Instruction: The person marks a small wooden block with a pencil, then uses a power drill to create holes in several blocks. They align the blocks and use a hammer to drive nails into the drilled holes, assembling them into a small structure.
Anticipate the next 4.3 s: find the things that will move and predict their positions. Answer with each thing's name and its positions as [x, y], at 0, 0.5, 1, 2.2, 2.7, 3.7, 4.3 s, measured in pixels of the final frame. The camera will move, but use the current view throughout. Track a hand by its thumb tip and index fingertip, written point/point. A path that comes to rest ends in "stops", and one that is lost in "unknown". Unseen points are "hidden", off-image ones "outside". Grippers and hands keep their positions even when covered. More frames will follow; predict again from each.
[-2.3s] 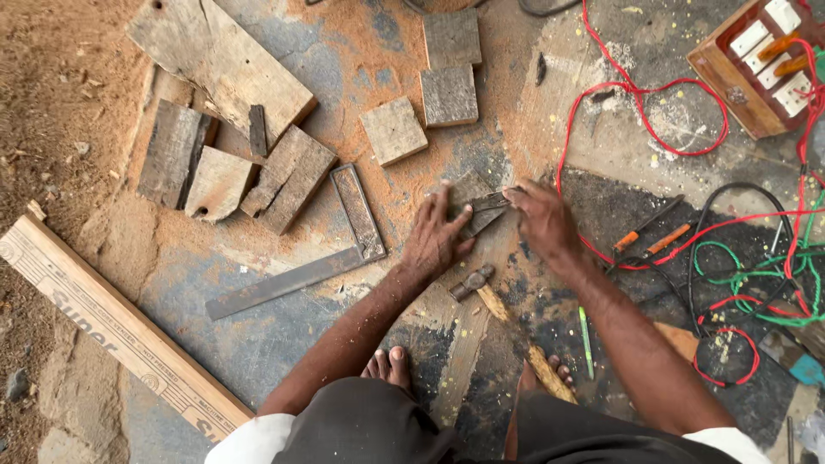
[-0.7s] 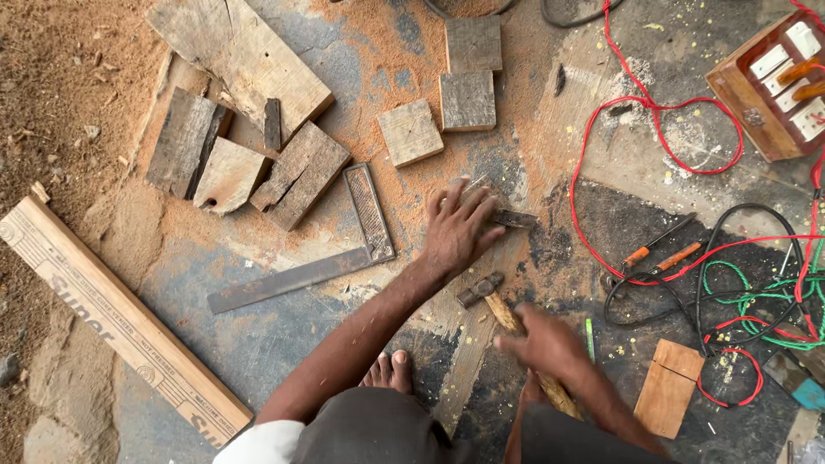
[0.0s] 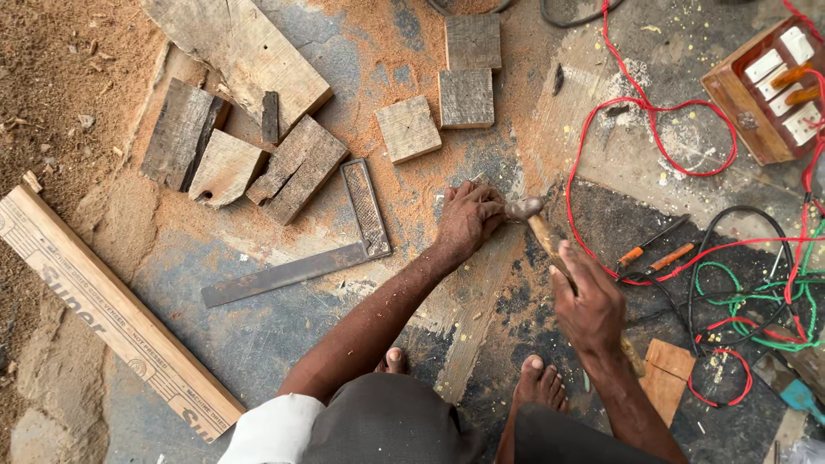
hammer with wooden handle: [565, 264] [546, 303] [531, 325] [531, 325] [531, 325] [531, 325] [550, 304]
thin dark flat strip: [508, 211] [507, 215] [484, 211] [481, 217] [481, 219] [493, 208] [508, 214]
left hand: [509, 220]/[506, 211] [495, 234]/[500, 202] [480, 249]/[466, 206] [486, 246]/[467, 200] [490, 245]/[464, 205] [490, 223]/[489, 203] [503, 218]/[499, 208]
right hand: [552, 271]/[563, 245] [541, 308]/[551, 280] [511, 225]/[503, 206] [509, 240]/[500, 235] [508, 239]/[491, 224] [500, 209]/[500, 203] [542, 319]/[556, 285]

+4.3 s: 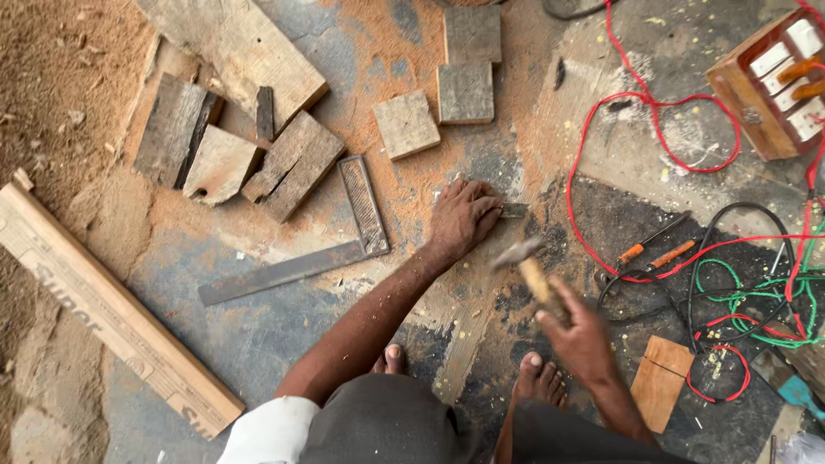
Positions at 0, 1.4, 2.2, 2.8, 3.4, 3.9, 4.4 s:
small square weathered wooden block: [490, 214] [475, 207] [476, 204] [475, 202] [477, 200] [476, 205] [481, 213]
hammer with wooden handle: [549, 302] [534, 332] stops
thin dark flat strip: [507, 210] [483, 203] [478, 197] [479, 202] [480, 203] [479, 211] [488, 206]
left hand: [502, 214]/[498, 205] [464, 206]/[457, 170] [477, 233]/[456, 177] [481, 232]/[459, 183] [485, 231]/[466, 176] [494, 232]/[463, 181] [481, 244]/[472, 179]
right hand: [541, 316]/[555, 281] [512, 205]/[498, 198] [527, 187]/[482, 182] [527, 210]/[492, 191] [522, 218]/[498, 193] [514, 234]/[494, 206] [526, 219]/[500, 197]

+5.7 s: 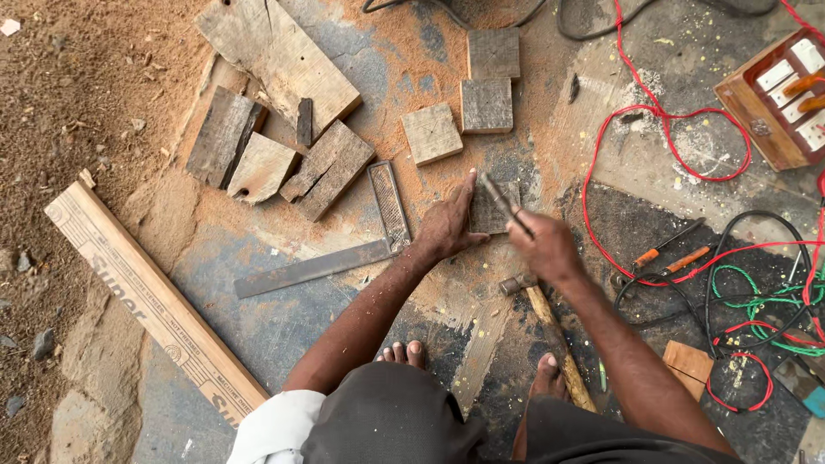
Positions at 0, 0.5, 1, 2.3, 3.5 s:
small square weathered wooden block: [494, 209] [490, 218] [564, 241] [597, 183] [553, 179]
thin dark flat strip: [504, 205] [593, 223] [607, 255] [638, 307] [541, 296]
left hand: [489, 244]/[466, 168] [480, 250]/[466, 178] [523, 296]/[503, 184] [567, 215]/[583, 149] [529, 211]/[536, 126]
right hand: [510, 228]/[515, 206] [591, 246]/[585, 236] [601, 263]/[595, 244] [635, 343]/[633, 322] [547, 331]/[542, 309]

